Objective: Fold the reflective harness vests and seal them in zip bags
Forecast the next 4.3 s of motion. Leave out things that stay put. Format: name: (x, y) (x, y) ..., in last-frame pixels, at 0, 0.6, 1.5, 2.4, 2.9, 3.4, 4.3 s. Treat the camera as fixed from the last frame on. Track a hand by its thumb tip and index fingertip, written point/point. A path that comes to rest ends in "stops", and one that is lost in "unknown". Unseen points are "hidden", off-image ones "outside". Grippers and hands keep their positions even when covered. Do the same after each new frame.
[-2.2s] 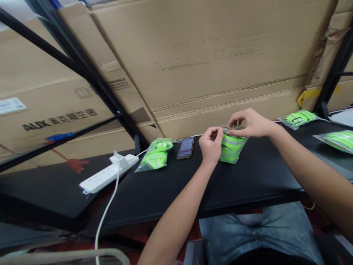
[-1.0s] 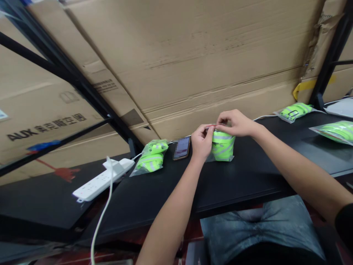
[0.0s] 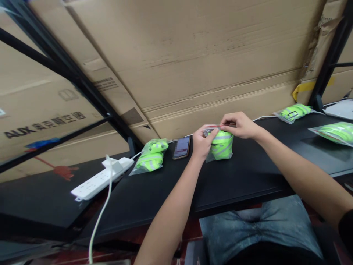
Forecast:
neon reflective vest sealed in zip bag: (221, 144) (218, 144) (217, 143) (194, 158) (130, 190) (140, 186) (135, 188)
neon reflective harness vest: (338, 133) (338, 133) (338, 133) (338, 133) (324, 133) (295, 128) (232, 130)
clear plastic zip bag: (335, 133) (335, 133) (335, 133) (335, 133) (320, 132) (299, 131) (232, 131)
left hand: (219, 129)/(217, 128) (218, 128)/(215, 127) (214, 125)/(210, 125) (191, 143)/(188, 141) (130, 182)/(107, 195) (135, 171)/(96, 181) (229, 142)/(222, 132)
right hand: (221, 128)/(221, 130) (222, 128)/(222, 128) (222, 123)/(222, 123) (226, 135)/(221, 125) (302, 113)/(327, 109) (267, 135)/(270, 135) (234, 141)/(233, 136)

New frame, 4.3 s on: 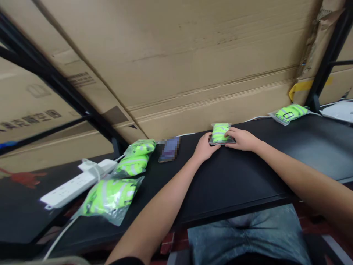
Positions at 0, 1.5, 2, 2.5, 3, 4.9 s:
neon reflective harness vest: (221, 133) (221, 143) (215, 142) (217, 146) (219, 145) (222, 142)
clear plastic zip bag: (221, 135) (220, 141) (217, 138) (220, 140) (224, 139) (134, 142)
left hand: (221, 145)/(214, 133) (210, 130)/(210, 134) (208, 128)/(206, 131) (211, 131)/(209, 131) (214, 134)/(208, 126) (114, 136)/(110, 145)
right hand: (226, 144)/(226, 138) (230, 130)/(234, 127) (226, 134)/(226, 131) (225, 142)/(220, 133) (224, 142)/(221, 132) (225, 138)/(225, 134)

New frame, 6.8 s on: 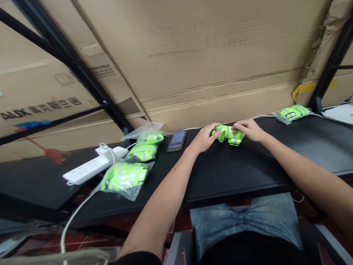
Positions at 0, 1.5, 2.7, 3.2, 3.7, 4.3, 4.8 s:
neon reflective harness vest: (228, 135) (226, 139) (225, 134) (227, 139) (227, 139) (229, 150) (228, 151)
left hand: (221, 131)/(223, 126) (224, 152)/(222, 137) (220, 145)/(217, 134) (224, 139)/(220, 142) (221, 148)/(218, 141) (230, 171)/(226, 158) (193, 157)/(189, 150)
right hand: (233, 125)/(232, 132) (231, 135)/(230, 131) (231, 142)/(230, 133) (229, 140)/(232, 139) (235, 144)/(234, 139) (237, 161)/(234, 154) (266, 148)/(258, 129)

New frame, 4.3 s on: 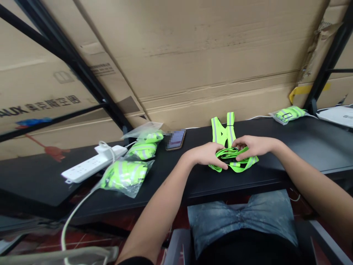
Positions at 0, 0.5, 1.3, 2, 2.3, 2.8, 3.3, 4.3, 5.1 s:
neon reflective harness vest: (228, 149) (227, 150) (232, 152) (234, 157) (235, 158) (233, 156) (232, 155) (234, 155) (231, 157)
left hand: (228, 169)/(224, 157) (193, 155)/(188, 149) (228, 181)/(222, 160) (221, 194)/(215, 170) (212, 181)/(210, 169) (214, 187)/(206, 167) (228, 171)/(231, 162) (229, 172)/(231, 167) (222, 176)/(226, 164)
right hand: (235, 159)/(233, 153) (263, 147)/(255, 128) (262, 153)/(256, 152) (285, 179)/(283, 172) (288, 175)/(287, 172) (279, 171)/(277, 166) (238, 169)/(237, 165) (239, 169)/(238, 166) (250, 162)/(243, 161)

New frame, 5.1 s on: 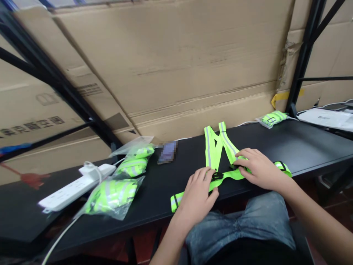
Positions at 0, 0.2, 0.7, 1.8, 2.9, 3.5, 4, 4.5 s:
right hand: (240, 167)/(234, 166) (241, 172)/(236, 170) (238, 173)/(235, 170) (241, 172)/(235, 169) (233, 172)/(229, 170) (232, 174)/(227, 171) (231, 172)/(222, 167) (230, 177)/(219, 172)

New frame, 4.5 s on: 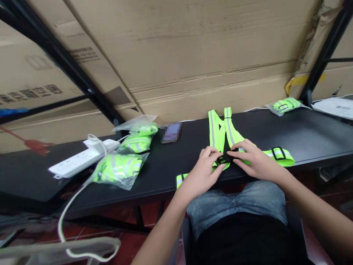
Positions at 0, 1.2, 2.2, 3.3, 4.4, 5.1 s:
neon reflective harness vest: (223, 147) (228, 148) (237, 146) (234, 144) (243, 143) (241, 147)
left hand: (224, 164)/(226, 156) (186, 182)/(184, 173) unknown
right hand: (235, 161)/(224, 155) (285, 163)/(284, 154) (277, 121)/(270, 130) (234, 147)/(233, 148) (249, 128)/(249, 130) (238, 141)/(238, 141)

